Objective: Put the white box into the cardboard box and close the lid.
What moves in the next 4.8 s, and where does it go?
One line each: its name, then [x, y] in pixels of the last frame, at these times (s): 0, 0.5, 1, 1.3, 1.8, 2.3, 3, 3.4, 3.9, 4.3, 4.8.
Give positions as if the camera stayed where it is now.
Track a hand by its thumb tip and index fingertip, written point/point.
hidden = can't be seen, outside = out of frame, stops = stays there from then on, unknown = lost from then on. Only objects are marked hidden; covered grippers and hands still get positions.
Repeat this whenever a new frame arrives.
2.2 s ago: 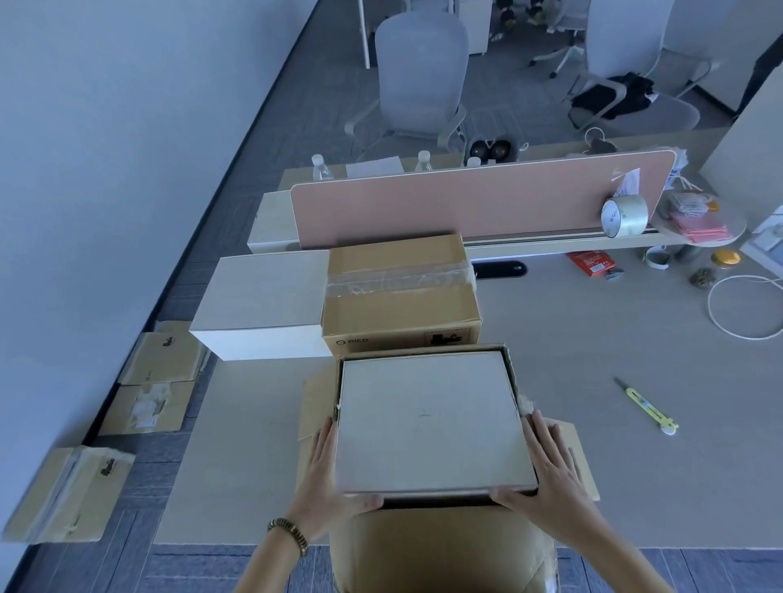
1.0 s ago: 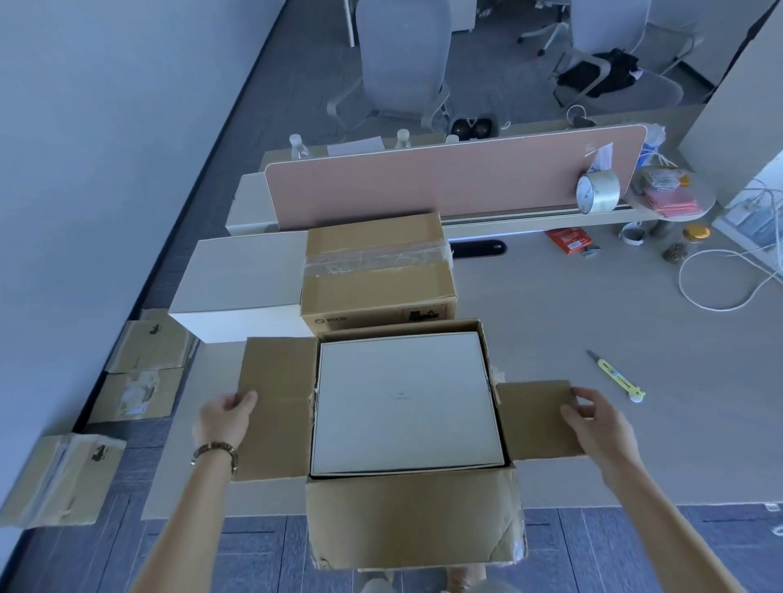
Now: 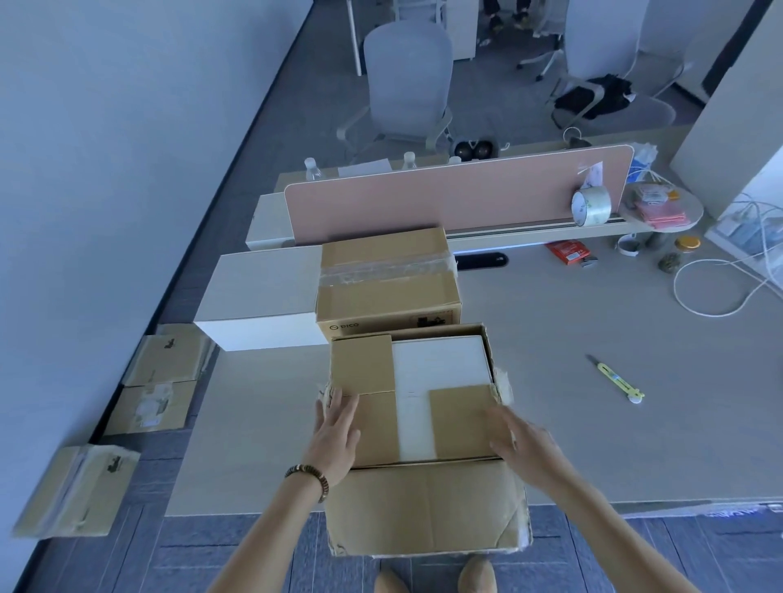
brown cardboard box with worn flaps: [420, 418] [420, 435] [421, 436] [421, 434] [419, 418] [424, 420] [424, 421] [428, 431] [430, 451] [427, 446] [433, 451]
left hand: [353, 428]/[354, 391] [354, 448]/[357, 412] [318, 501]/[343, 452] [326, 508]/[334, 452] [349, 442]/[322, 412] [357, 440]/[315, 393] [345, 329]/[332, 336] [344, 332]/[344, 354] [345, 368]/[345, 368] [314, 354]/[339, 361] [362, 419]/[349, 399]
right hand: [494, 443]/[483, 409] [495, 463]/[485, 432] [527, 490]/[500, 442] [519, 488]/[504, 440] [505, 443]/[514, 434] [498, 434]/[521, 419] [473, 327]/[483, 329] [468, 331]/[479, 336] [470, 357]/[473, 359] [504, 328]/[482, 351] [478, 396]/[483, 388]

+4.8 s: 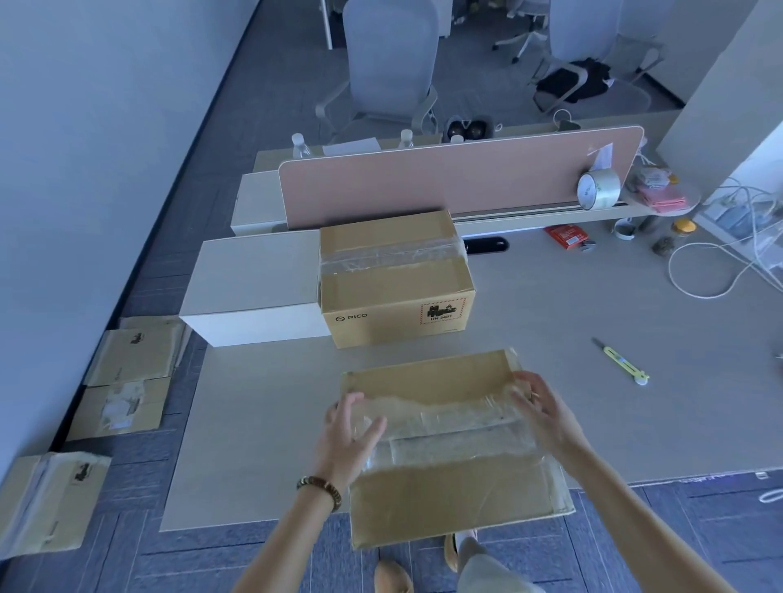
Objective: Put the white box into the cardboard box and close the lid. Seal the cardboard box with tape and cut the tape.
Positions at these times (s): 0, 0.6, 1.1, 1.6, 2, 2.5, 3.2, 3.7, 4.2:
brown cardboard box with worn flaps: [449, 443] [446, 444] [452, 416] [447, 402] [448, 393] [442, 383] stops
left hand: [388, 418]/[368, 396] [378, 417]/[361, 382] [390, 370]/[373, 337] [393, 346]/[376, 317] [397, 347]/[377, 319] [401, 351]/[375, 317] [454, 293]/[446, 289] [568, 231]/[553, 225] [601, 166]/[579, 179]
right hand: [510, 387]/[509, 378] [505, 392]/[510, 362] [508, 358]/[516, 331] [509, 333]/[514, 306] [506, 334]/[512, 306] [512, 341]/[514, 318] [550, 311]/[543, 310] [635, 240]/[629, 239] [626, 190]/[627, 198]

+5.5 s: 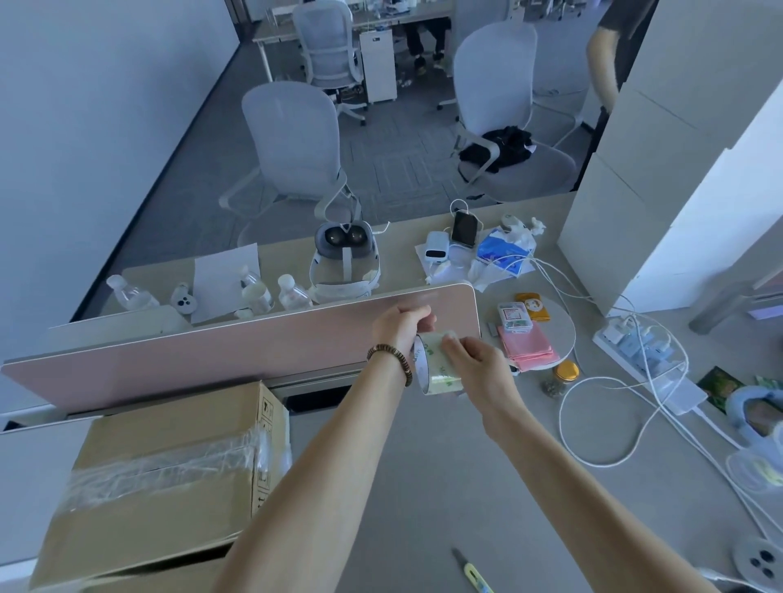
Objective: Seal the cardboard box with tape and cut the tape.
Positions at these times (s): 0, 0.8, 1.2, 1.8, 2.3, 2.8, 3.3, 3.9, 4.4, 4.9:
roll of clear packing tape: [439, 363] [337, 487] outside outside outside outside outside outside outside outside
left hand: [429, 312]/[424, 316] [286, 430]/[285, 428] [74, 581]/[83, 590] outside outside outside outside outside outside outside
right hand: [446, 337]/[462, 370] [325, 479]/[345, 506] outside outside outside outside outside outside outside outside

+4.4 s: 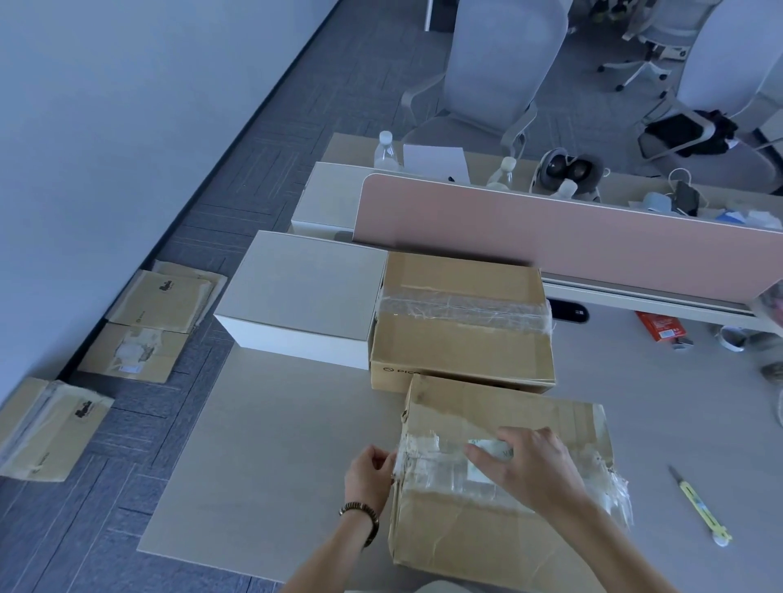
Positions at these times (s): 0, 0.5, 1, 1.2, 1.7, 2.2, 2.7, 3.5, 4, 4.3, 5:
roll of clear packing tape: [492, 463] [491, 462] [497, 462] [502, 464] [547, 471] [579, 484] [608, 486] [651, 491] [658, 505] [676, 509] [659, 508]
left hand: [392, 455]/[389, 465] [397, 455]/[393, 411] [471, 502]/[427, 403] [468, 498]/[425, 403] [473, 494]/[427, 400] [476, 497]/[431, 403] [474, 492]/[437, 426] [496, 505]/[456, 431] [498, 506]/[463, 430] [504, 506]/[480, 430] [543, 501]/[480, 437]
right hand: [468, 450]/[524, 466] [467, 448]/[523, 462] [489, 448]/[533, 468] [489, 450]/[540, 470] [551, 448]/[592, 480] [575, 463]/[624, 486] [572, 456]/[600, 486] [623, 465]/[683, 486] [625, 473]/[689, 492] [654, 488]/[709, 515] [631, 491]/[686, 507]

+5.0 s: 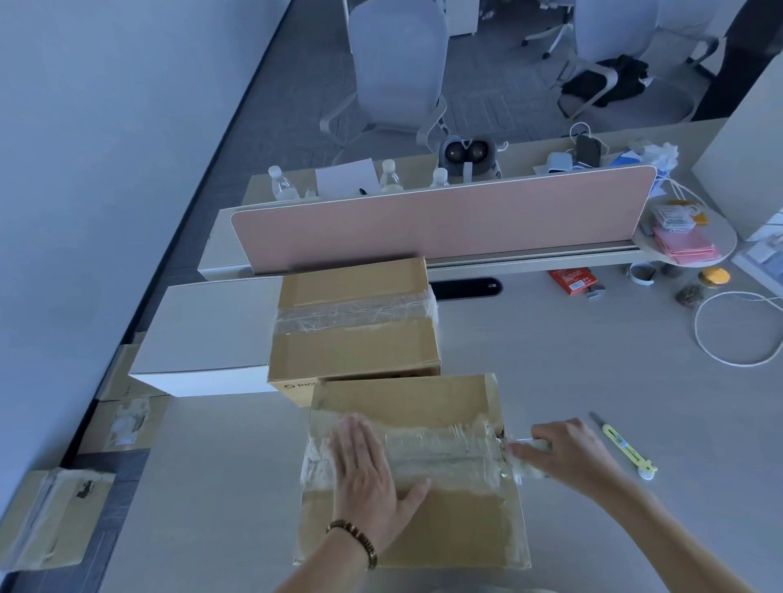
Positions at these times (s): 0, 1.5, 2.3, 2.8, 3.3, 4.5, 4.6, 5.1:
brown cardboard box with worn flaps: [412, 467] [412, 467] [367, 476] [408, 450] stops
roll of clear packing tape: [536, 459] [590, 457] [560, 461] [569, 463] [596, 462] [557, 453] [559, 458] [568, 461]
left hand: [430, 477]/[372, 430] [524, 499]/[493, 414] [466, 500]/[430, 430] [469, 498]/[453, 425] [466, 497]/[449, 425] [542, 452]/[539, 437] [546, 458]/[544, 445] [539, 461]/[541, 455]
right hand: [509, 448]/[562, 452] [569, 444]/[612, 449] [551, 441]/[594, 443] [551, 450]/[597, 449] [571, 443]/[607, 455] [558, 444]/[575, 446] [560, 444]/[575, 447] [619, 448]/[625, 435]

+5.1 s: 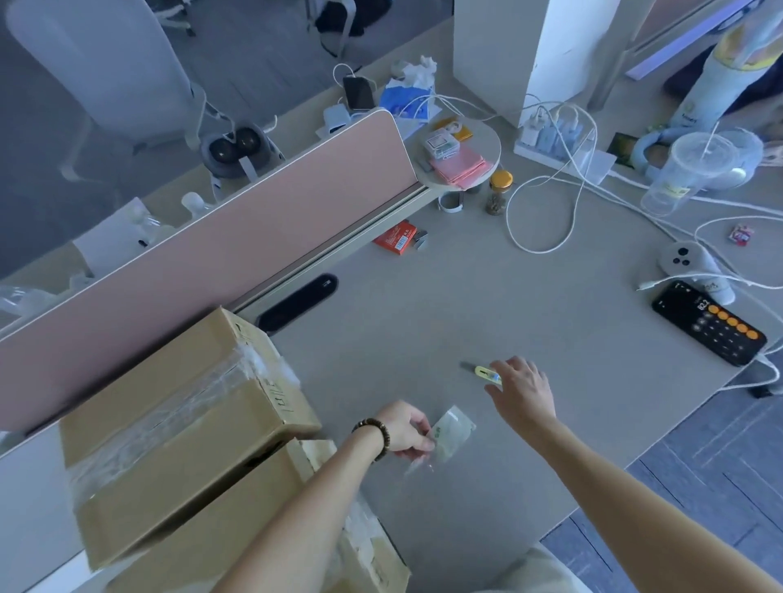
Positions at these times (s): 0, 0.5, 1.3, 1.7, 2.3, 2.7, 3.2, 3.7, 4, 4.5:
yellow utility knife: [491, 375] [489, 366] outside outside [340, 571] [362, 575] [390, 560] [479, 451] [476, 423] hidden
right hand: [491, 386]/[492, 368] [490, 385]/[487, 376] [423, 489]/[415, 474] [415, 489]/[413, 485] [402, 486]/[400, 482] [418, 503]/[408, 493] [434, 497]/[431, 488] [509, 411]/[508, 408] [494, 412]/[492, 405] [430, 418]/[435, 405]

